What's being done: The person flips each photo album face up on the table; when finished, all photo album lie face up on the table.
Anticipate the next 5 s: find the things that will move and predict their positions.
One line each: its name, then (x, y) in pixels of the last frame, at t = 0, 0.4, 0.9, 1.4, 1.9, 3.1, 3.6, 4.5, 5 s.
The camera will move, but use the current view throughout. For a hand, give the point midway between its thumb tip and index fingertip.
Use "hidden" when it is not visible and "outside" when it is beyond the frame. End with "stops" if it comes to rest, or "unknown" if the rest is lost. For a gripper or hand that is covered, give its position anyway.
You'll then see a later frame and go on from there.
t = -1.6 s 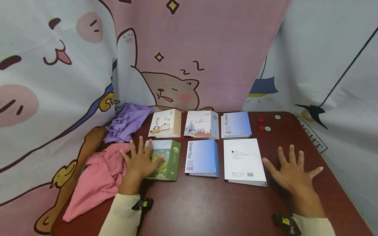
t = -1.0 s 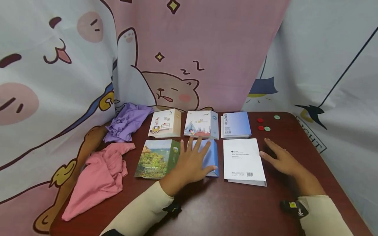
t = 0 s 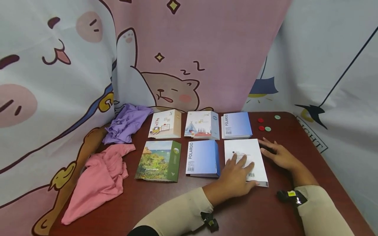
white photo album: (245, 162) (245, 162) (250, 161) (262, 155) (264, 157) (250, 161) (248, 162) stops
left hand: (261, 173) (262, 173) (266, 171) (270, 164) (269, 164) (250, 166) (245, 167) (222, 159) (213, 163)
right hand: (264, 146) (263, 146) (268, 144) (274, 135) (271, 138) (256, 151) (253, 153) (238, 145) (221, 149)

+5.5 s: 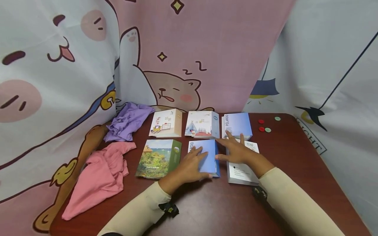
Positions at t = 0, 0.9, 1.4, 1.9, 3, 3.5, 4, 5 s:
blue Polaroid photo album: (203, 157) (204, 157) (211, 154) (210, 154) (209, 158) stops
left hand: (214, 164) (214, 162) (216, 156) (211, 154) (204, 158) (201, 155) (188, 154) (175, 166)
right hand: (219, 147) (218, 148) (219, 142) (219, 144) (215, 161) (214, 161) (204, 157) (182, 147)

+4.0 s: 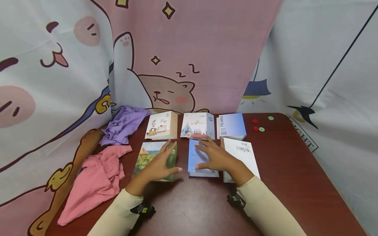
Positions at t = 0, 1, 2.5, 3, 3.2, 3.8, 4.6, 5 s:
green landscape photo album: (154, 161) (156, 162) (160, 158) (161, 155) (161, 154) (155, 158) (153, 163) (152, 164)
left hand: (183, 155) (171, 168) (169, 164) (162, 157) (160, 157) (149, 151) (150, 161) (151, 157)
right hand: (199, 158) (178, 149) (175, 150) (172, 140) (169, 143) (161, 155) (163, 163) (166, 160)

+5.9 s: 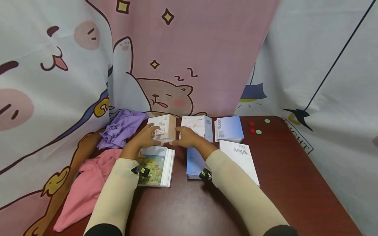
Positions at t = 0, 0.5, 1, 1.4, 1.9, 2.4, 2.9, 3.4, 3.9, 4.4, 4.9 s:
left hand: (165, 135) (169, 133) (171, 133) (171, 131) (168, 127) (164, 122) (162, 122) (157, 124) (156, 128) (156, 127) (170, 124)
right hand: (176, 135) (175, 135) (176, 136) (177, 136) (175, 131) (171, 127) (170, 133) (170, 137) (170, 137) (174, 133) (188, 126)

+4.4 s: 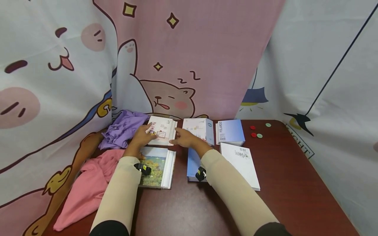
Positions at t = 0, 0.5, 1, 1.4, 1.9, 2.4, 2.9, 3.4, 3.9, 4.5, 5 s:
tent illustration photo album: (198, 132) (198, 132) (198, 132) (198, 132) (198, 132) (198, 129) (200, 124) (201, 121) (199, 124) (195, 128) (194, 130)
left hand: (157, 129) (172, 125) (188, 128) (196, 132) (202, 134) (201, 135) (204, 131) (207, 124) (201, 122) (193, 128) (190, 130)
right hand: (176, 134) (190, 128) (206, 128) (209, 131) (212, 134) (211, 131) (211, 122) (211, 113) (205, 126) (206, 135) (206, 134)

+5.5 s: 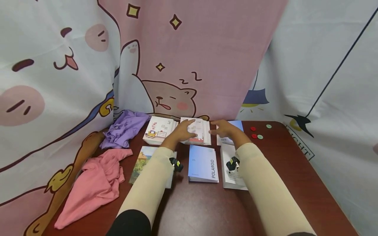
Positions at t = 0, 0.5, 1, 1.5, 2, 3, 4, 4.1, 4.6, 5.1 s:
blue Polaroid photo album: (231, 133) (231, 133) (231, 133) (231, 133) (231, 132) (233, 125) (227, 130) stops
left hand: (200, 127) (217, 130) (229, 135) (234, 138) (234, 138) (238, 125) (229, 130) (229, 130) (229, 133) (223, 135)
right hand: (215, 128) (227, 124) (240, 126) (242, 131) (242, 131) (243, 125) (238, 135) (239, 135) (241, 135) (242, 136)

